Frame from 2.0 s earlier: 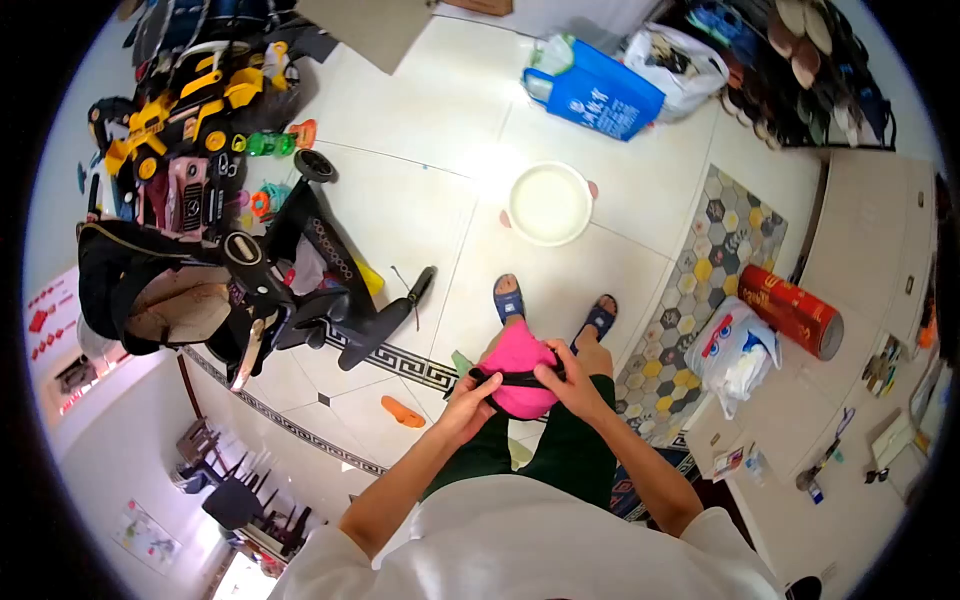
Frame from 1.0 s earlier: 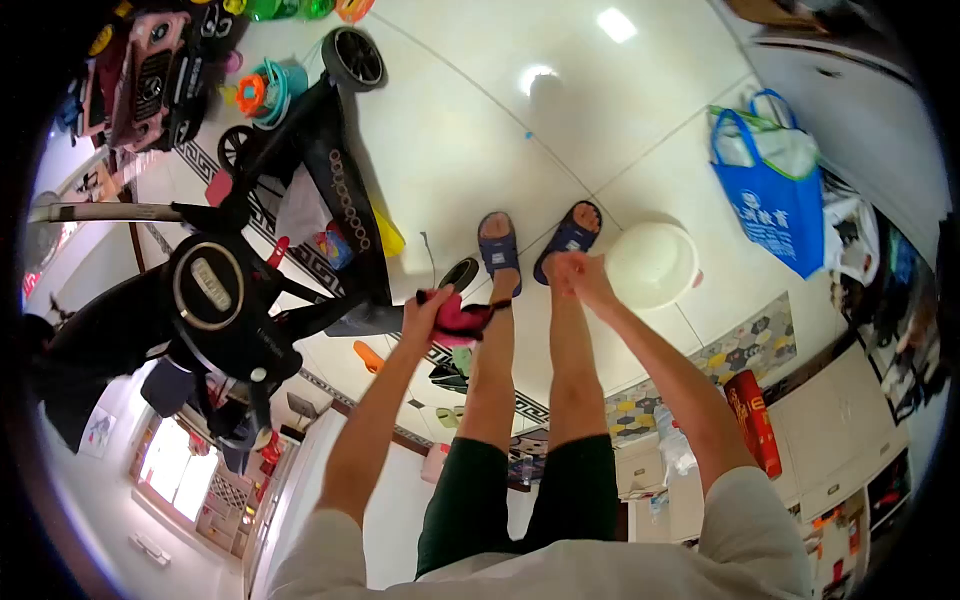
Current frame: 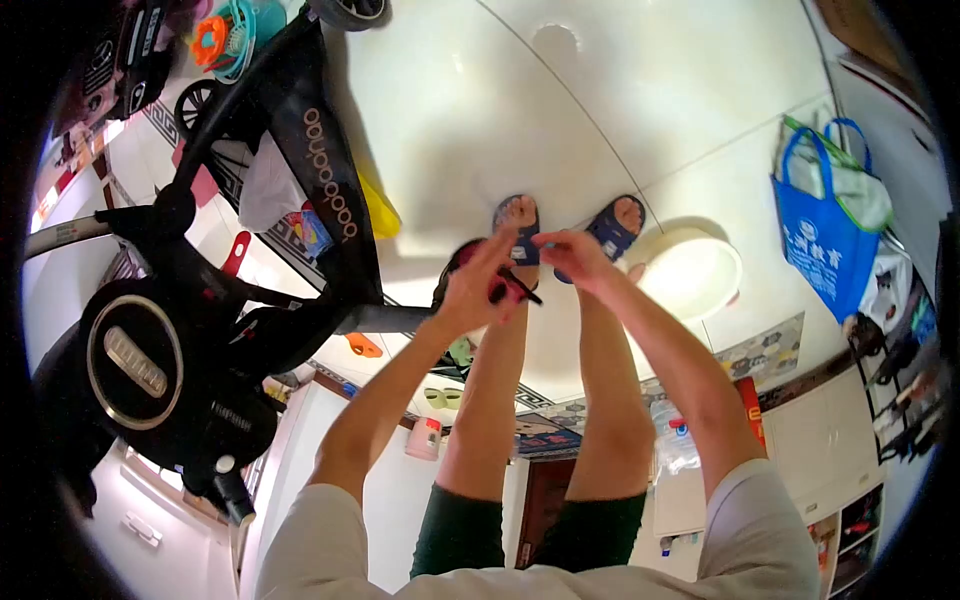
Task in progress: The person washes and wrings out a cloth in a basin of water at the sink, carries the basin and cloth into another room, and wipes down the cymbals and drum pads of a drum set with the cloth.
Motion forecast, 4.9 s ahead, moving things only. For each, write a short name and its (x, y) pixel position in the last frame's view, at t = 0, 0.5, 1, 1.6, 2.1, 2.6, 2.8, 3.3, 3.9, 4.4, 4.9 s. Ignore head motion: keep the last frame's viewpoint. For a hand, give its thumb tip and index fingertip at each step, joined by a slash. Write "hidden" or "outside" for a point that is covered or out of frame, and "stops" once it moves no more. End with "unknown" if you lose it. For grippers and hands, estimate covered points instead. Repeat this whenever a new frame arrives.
pink and black cloth: (483, 279) (542, 498) (648, 558) (676, 531) (643, 523) (644, 518) (647, 518) (645, 519) (707, 579) (787, 556) hidden
thin blue wrapper strip: (493, 285) (655, 433) (668, 515) (684, 515) (690, 486) (693, 466) (693, 466) (693, 466) hidden hidden hidden
left hand: (510, 291)/(515, 233) (545, 533)/(588, 513) (649, 554)/(688, 531) (679, 527)/(704, 512) (646, 518)/(661, 504) (648, 513)/(660, 499) (650, 513)/(662, 500) (660, 511)/(657, 500) outside/(592, 591) outside unknown
right hand: (549, 232)/(539, 238) (689, 406)/(674, 397) (653, 510)/(652, 505) (662, 517)/(662, 513) (671, 487)/(668, 486) (679, 476)/(678, 474) (669, 474)/(667, 473) (652, 519)/(659, 502) (687, 596)/(700, 585) (761, 583)/(759, 573) unknown

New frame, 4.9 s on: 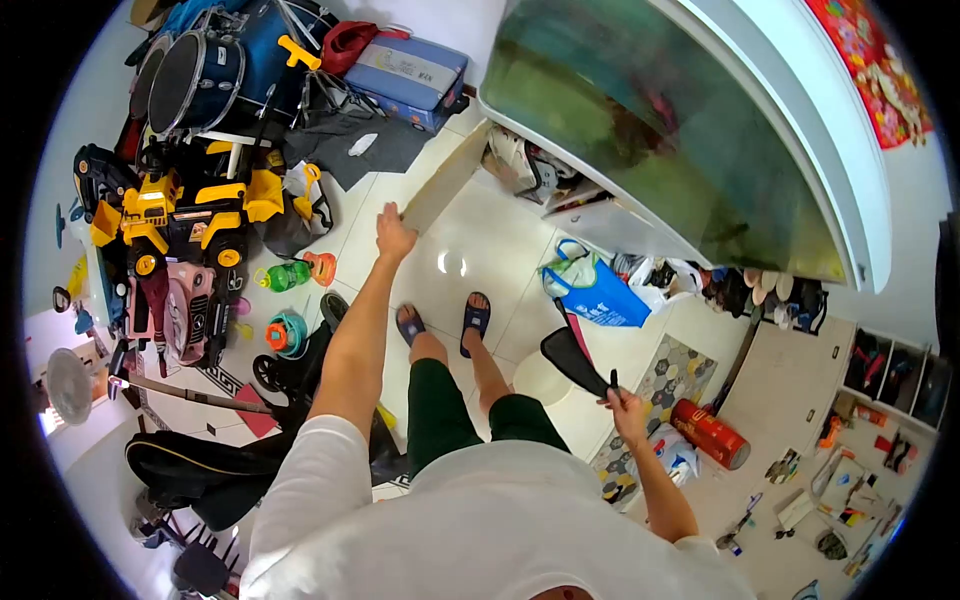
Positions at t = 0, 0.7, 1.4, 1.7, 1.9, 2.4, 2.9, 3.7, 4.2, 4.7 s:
pink and black cloth: (574, 357) (528, 316) (454, 250) (393, 217) (347, 161) (290, 1) (250, 3) outside outside (298, 18)
aquarium cabinet door: (446, 178) (493, 151) (493, 151) (493, 151) (493, 151) (493, 151) hidden hidden hidden hidden
left hand: (412, 231)/(395, 205) (542, 327)/(554, 331) unknown
right hand: (609, 391)/(603, 395) (561, 368)/(558, 370) (504, 268)/(492, 273) (441, 211)/(430, 214) (392, 149)/(386, 162) outside/(305, 2) (212, 1)/outside (259, 8)/(260, 9) (275, 8)/(279, 10) outside

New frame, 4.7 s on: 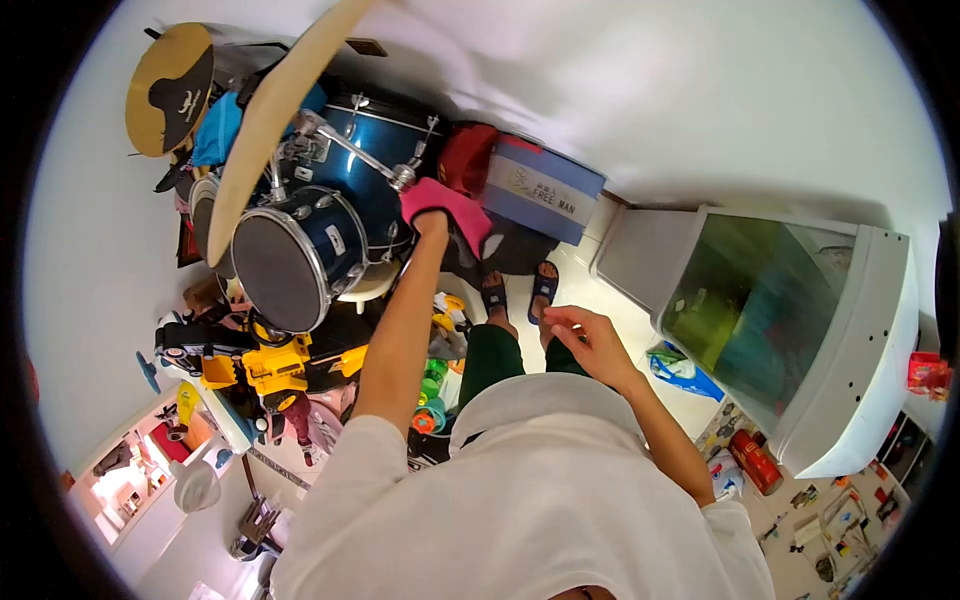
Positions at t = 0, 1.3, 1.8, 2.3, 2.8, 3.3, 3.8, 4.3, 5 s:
pink and black cloth: (447, 211) (381, 212) (353, 215) (292, 335) (216, 256) (273, 204) (298, 163) (346, 121) (290, 185)
large gold cymbal: (273, 117) (273, 117) (273, 117) (263, 143) (273, 129) (284, 122) (288, 113) (284, 118) (282, 117)
left hand: (444, 190)/(427, 196) (388, 216)/(382, 199) (320, 209)/(331, 184) (277, 335)/(283, 310) (231, 270)/(206, 241) (316, 186)/(308, 139) (354, 135)/(360, 84) (404, 66)/(414, 37) (331, 222)/(327, 167)
right hand: (558, 328)/(550, 313) (464, 295)/(456, 283) (389, 276)/(388, 267) (276, 208)/(276, 214) (301, 211)/(298, 211) (325, 205)/(316, 215) (359, 226)/(346, 212) (465, 118)/(445, 114) (442, 39)/(413, 60)

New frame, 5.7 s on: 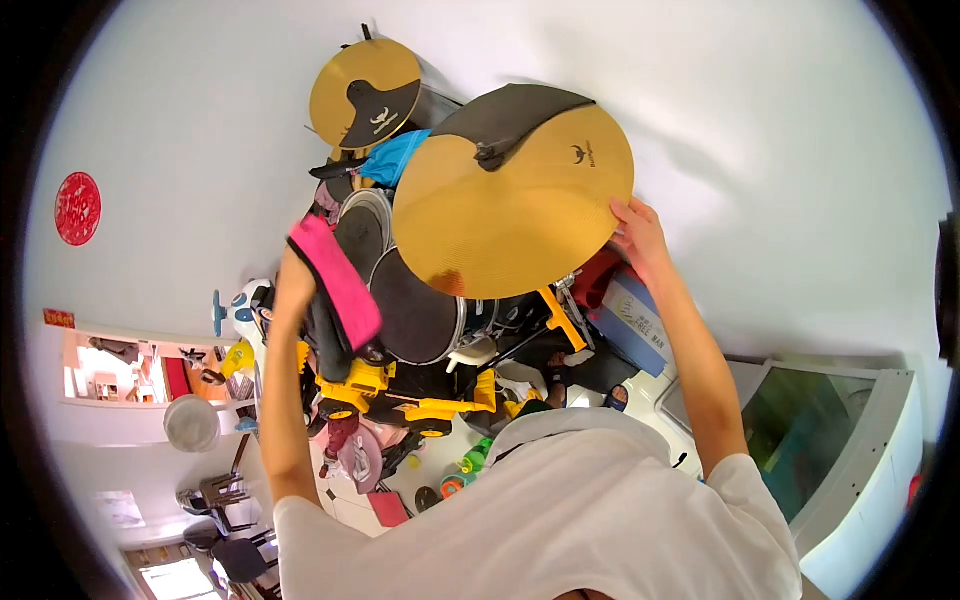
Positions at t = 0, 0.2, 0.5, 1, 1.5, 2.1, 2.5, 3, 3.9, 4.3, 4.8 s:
pink and black cloth: (334, 295) (307, 229) (433, 211) (445, 143) (447, 198) (509, 170) (521, 194) (501, 219) (544, 238) (518, 229) (527, 210)
large gold cymbal: (513, 198) (513, 195) (525, 195) (534, 204) (529, 199) (523, 197) (514, 199) (516, 197) (508, 193) (510, 186) (513, 194)
left hand: (320, 241)/(319, 235) (318, 194)/(324, 198) (445, 244)/(436, 214) (453, 152)/(445, 142) (468, 239)/(472, 210) (565, 156)/(557, 134) (575, 221)/(579, 202) (531, 266)/(547, 243) (545, 243)/(563, 226) (466, 248)/(447, 209) (453, 260)/(448, 249)
right hand: (614, 200)/(603, 196) (615, 200)/(604, 196) (612, 202)/(601, 193) (612, 201)/(603, 195) (615, 201)/(606, 193) (611, 201)/(600, 192) (601, 227)/(594, 211) (645, 191)/(617, 194) (642, 179)/(632, 175) (532, 273)/(527, 224) (530, 218)/(516, 189)

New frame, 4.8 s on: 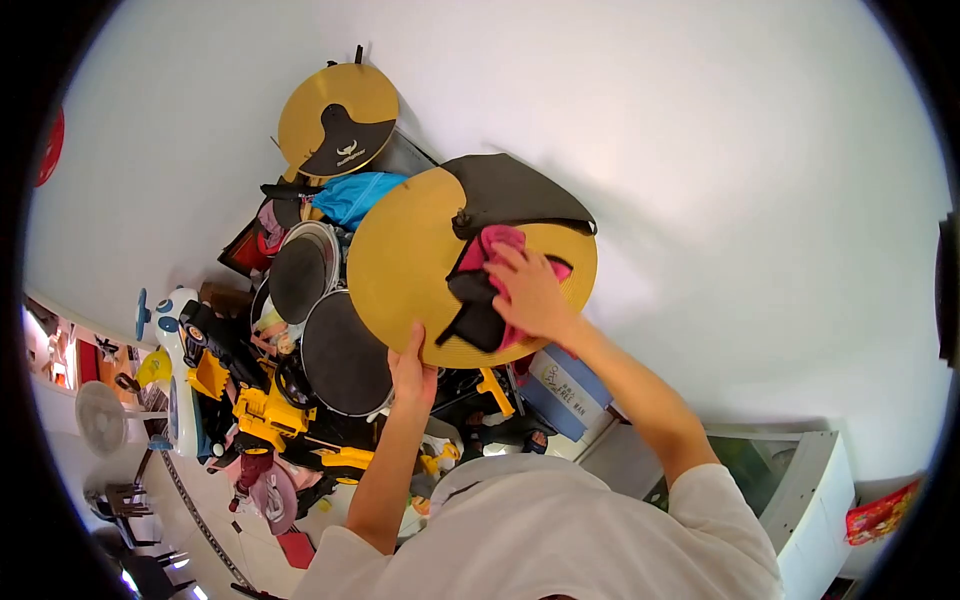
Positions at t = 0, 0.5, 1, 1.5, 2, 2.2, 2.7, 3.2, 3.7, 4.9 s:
pink and black cloth: (499, 288) (545, 274) (487, 274) (507, 283) (513, 283) (509, 282) (506, 256) (527, 215) (561, 267) (545, 269)
black rubber cymbal mute pad: (511, 190) (511, 190) (511, 190) (524, 204) (514, 165) (477, 167) (476, 178) (477, 194) (477, 184) (477, 184)
left hand: (418, 326)/(412, 312) (380, 297)/(382, 286) (368, 270)/(375, 262) (472, 164)/(473, 167) (463, 144)/(463, 140) (413, 162)/(416, 164) (372, 285)/(353, 277) (402, 316)/(391, 303) (398, 316)/(386, 302) (396, 322)/(389, 306)
right hand: (502, 296)/(492, 266) (560, 284)/(547, 256) (488, 270)/(494, 235) (517, 298)/(521, 261) (521, 305)/(521, 268) (517, 303)/(514, 265) (516, 259)/(502, 225) (512, 194)/(529, 193) (572, 279)/(598, 274) (573, 251)/(603, 235)

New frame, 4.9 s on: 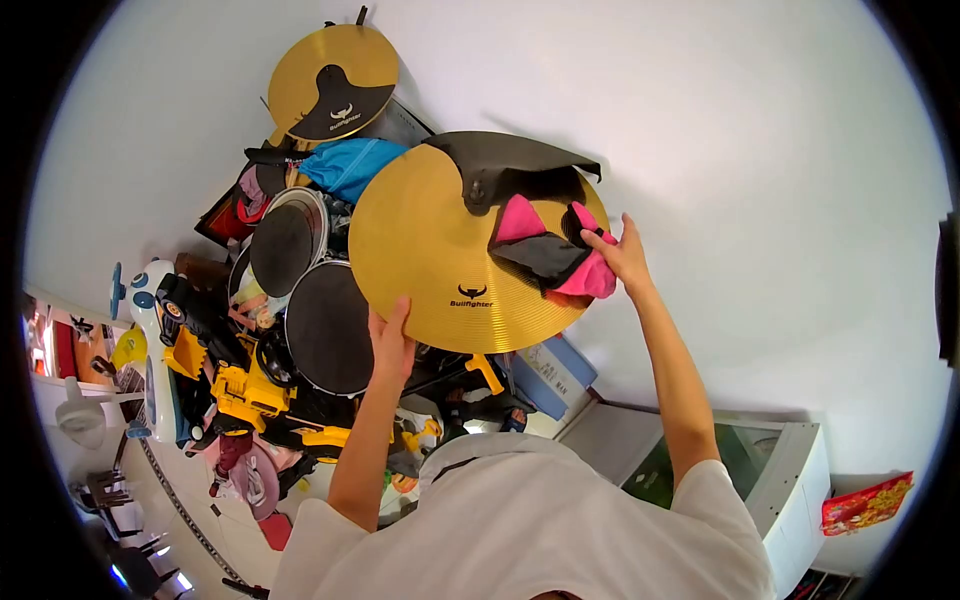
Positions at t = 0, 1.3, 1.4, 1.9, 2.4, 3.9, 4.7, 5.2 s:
pink and black cloth: (555, 249) (480, 229) (474, 226) (477, 185) (595, 250) (544, 182) (361, 196) (430, 246)
large gold cymbal: (477, 244) (484, 273) (480, 270) (487, 262) (478, 251) (472, 243) (462, 244) (459, 242)
left hand: (403, 299)/(394, 281) (429, 360)/(414, 343) (430, 363)/(412, 344) (427, 345)/(412, 334) (420, 336)/(406, 323) (423, 326)/(408, 314) (425, 314)/(415, 303) (429, 318)/(420, 306)
right hand: (586, 233)/(613, 219) (473, 216)/(455, 192) (460, 197)/(440, 189) (476, 175)/(462, 156) (620, 234)/(599, 211) (523, 168)/(516, 139) (375, 157)/(345, 142) (404, 227)/(385, 197)

